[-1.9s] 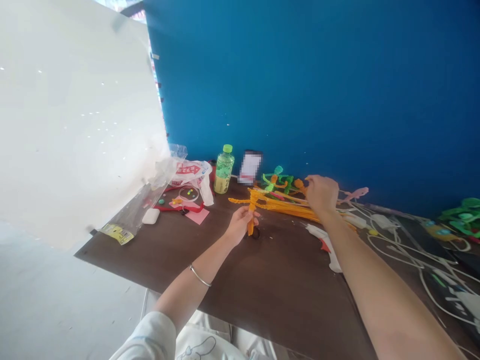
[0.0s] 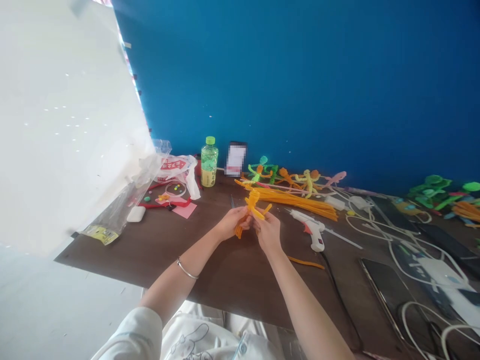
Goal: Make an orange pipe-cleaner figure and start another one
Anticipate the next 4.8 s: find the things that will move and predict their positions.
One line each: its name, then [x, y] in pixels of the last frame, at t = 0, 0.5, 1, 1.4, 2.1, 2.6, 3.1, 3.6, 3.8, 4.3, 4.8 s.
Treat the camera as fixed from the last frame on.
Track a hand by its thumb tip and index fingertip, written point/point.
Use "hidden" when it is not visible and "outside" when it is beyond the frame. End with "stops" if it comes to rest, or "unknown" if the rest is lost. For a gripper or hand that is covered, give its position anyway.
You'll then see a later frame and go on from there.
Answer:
orange pipe-cleaner figure: [251, 206] [253, 205] [253, 206] [253, 208] [254, 209] [250, 205] [252, 207] [254, 208] [253, 209] [240, 197] [252, 204]
single orange pipe cleaner: [291, 259] [293, 265] [298, 270] [262, 252] [263, 261] [256, 258] [257, 259] [258, 260] [258, 261] [278, 259] [298, 257]
left hand: [249, 208]/[249, 216] [249, 209]/[249, 215] [250, 209]/[249, 217] [250, 210]/[247, 217] [251, 213]/[249, 218] [249, 207]/[249, 212] [252, 211]/[250, 216] [253, 213]/[251, 219] [252, 214]/[252, 220] [243, 205]/[241, 199] [250, 214]/[248, 204]
right hand: [253, 211]/[251, 209] [253, 211]/[254, 210] [253, 210]/[253, 210] [253, 212]/[252, 215] stops

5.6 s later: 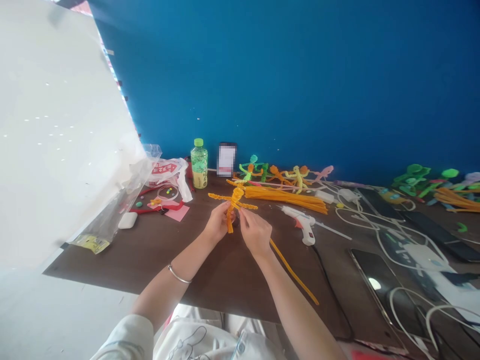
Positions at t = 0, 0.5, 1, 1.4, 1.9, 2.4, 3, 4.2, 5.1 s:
orange pipe-cleaner figure: [234, 204] [235, 205] [237, 208] [237, 209] [240, 210] [241, 209] [244, 207] [239, 207] [242, 212]
single orange pipe cleaner: [281, 256] [257, 215] [264, 249] [262, 246] [262, 251] [261, 253] [260, 252] hidden [261, 261]
left hand: [231, 202]/[230, 206] [231, 205]/[230, 206] [232, 208]/[233, 208] [233, 209]/[234, 209] [236, 208]/[238, 209] [237, 206]/[233, 211] [243, 213]/[242, 206] [237, 211]/[238, 209] [240, 214]/[242, 217]

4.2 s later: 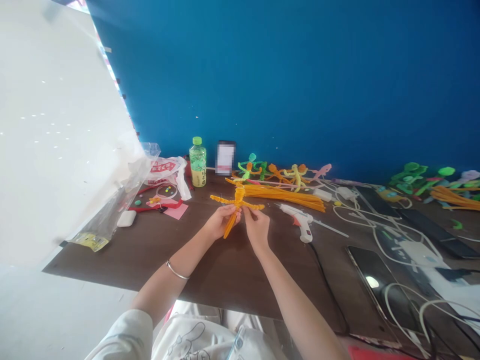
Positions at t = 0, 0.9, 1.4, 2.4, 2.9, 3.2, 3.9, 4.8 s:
single orange pipe cleaner: hidden [259, 258] [258, 254] [257, 257] [253, 251] [254, 251] [261, 248] [261, 247]

